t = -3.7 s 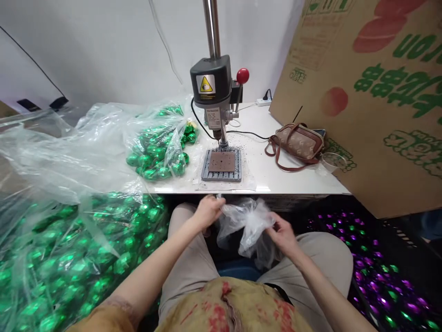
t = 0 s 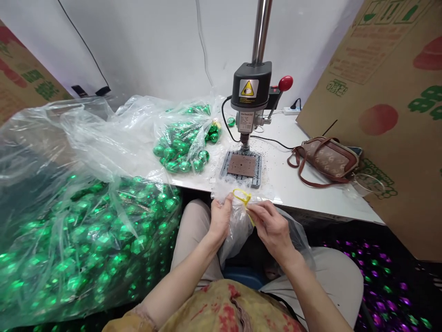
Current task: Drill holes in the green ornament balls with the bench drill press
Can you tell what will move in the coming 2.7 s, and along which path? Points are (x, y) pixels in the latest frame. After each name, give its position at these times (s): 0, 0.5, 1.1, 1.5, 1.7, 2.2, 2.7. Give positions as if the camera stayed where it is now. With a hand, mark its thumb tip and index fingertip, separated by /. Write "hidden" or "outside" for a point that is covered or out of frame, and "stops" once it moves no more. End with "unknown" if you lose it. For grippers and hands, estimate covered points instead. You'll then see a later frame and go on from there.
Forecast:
clear plastic bag: (240, 229) (240, 228) (242, 227) (249, 234) (253, 234) (261, 234) (251, 226)
yellow ribbon tie: (245, 201) (250, 204) (253, 214) (258, 205) (263, 205) (289, 213) (279, 201)
left hand: (236, 192)/(232, 191) (238, 192)/(236, 192) (241, 193)/(239, 191) (254, 200)/(249, 200) (258, 205)/(254, 203) (256, 223)/(254, 221) (244, 197)/(244, 191)
right hand: (249, 211)/(245, 208) (257, 207)/(253, 200) (254, 209)/(248, 204) (259, 198)/(257, 200) (267, 191)/(267, 194) (345, 177)/(353, 191) (282, 200)/(278, 200)

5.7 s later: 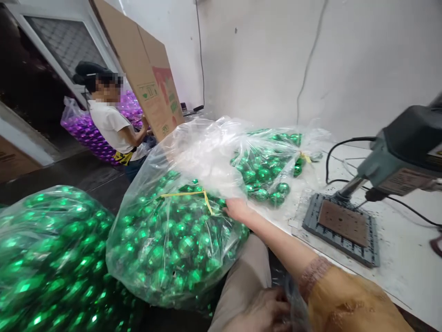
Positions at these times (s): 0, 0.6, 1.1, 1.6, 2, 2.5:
clear plastic bag: (296, 302) outside (358, 322) (300, 303) (318, 316) outside
left hand: outside/(306, 329) outside (299, 243)/(300, 241) (292, 248)/(292, 243) (258, 234)/(264, 228) (288, 245)/(273, 225)
right hand: (217, 205)/(221, 198) outside outside outside/(332, 312) outside outside/(419, 323)

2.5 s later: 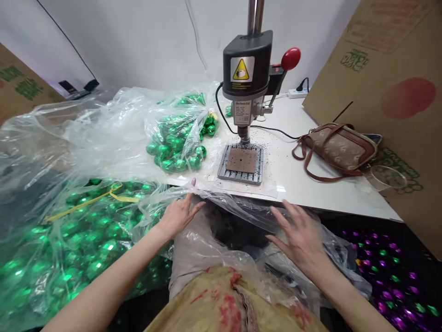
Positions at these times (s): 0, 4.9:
clear plastic bag: (238, 249) (224, 221)
left hand: (201, 204)/(192, 193) (209, 162)/(214, 151)
right hand: (278, 230)/(274, 212) (247, 145)/(249, 131)

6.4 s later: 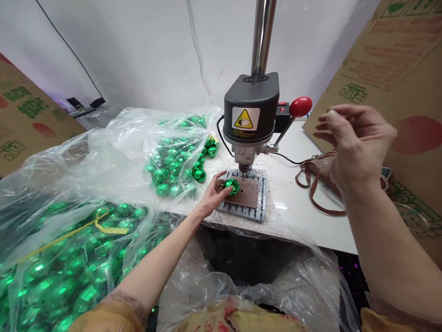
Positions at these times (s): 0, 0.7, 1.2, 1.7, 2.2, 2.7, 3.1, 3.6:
green ornament ball: (232, 187) (237, 185) (242, 187) stops
drill press lever with red knob: (300, 107) (300, 107) (300, 107) (301, 106) (295, 109) (288, 142) (284, 162) (282, 169)
left hand: (233, 187)/(228, 177) (240, 184)/(235, 178) (248, 191)/(242, 179) stops
right hand: (324, 116)/(326, 111) (311, 116)/(314, 111) (326, 98)/(328, 92) (297, 67)/(290, 100) (278, 60)/(291, 100) (282, 109)/(286, 156) (277, 144)/(285, 180) (271, 158)/(282, 185)

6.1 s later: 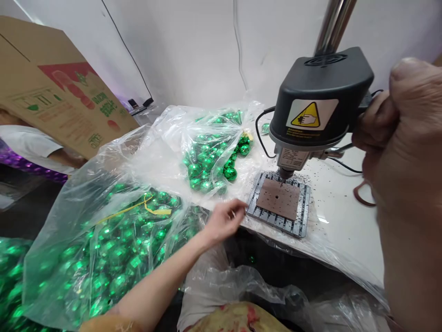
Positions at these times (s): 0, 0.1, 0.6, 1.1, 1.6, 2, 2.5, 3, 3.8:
green ornament ball: (230, 172) (230, 172) (251, 175) (270, 186) (279, 192) (280, 190) (280, 192) (281, 191) (275, 198)
drill press lever with red knob: (380, 125) (381, 124) (387, 124) (395, 118) (408, 117) (403, 115) (372, 170) (360, 183) (394, 123)
left hand: (242, 209)/(250, 209) (236, 177)/(241, 173) (254, 171)/(251, 168) (274, 189)/(269, 177) (284, 198)/(280, 182) (285, 199)/(279, 182) (285, 199)/(279, 182) (287, 199)/(279, 184) (282, 207)/(271, 193)
right hand: (397, 64)/(374, 120) (398, 64)/(380, 119) (407, 58)/(370, 124) (402, 56)/(384, 122) (427, 38)/(385, 125) (408, 51)/(383, 126) (370, 146)/(359, 190) (354, 166)/(361, 204) (391, 69)/(381, 132)

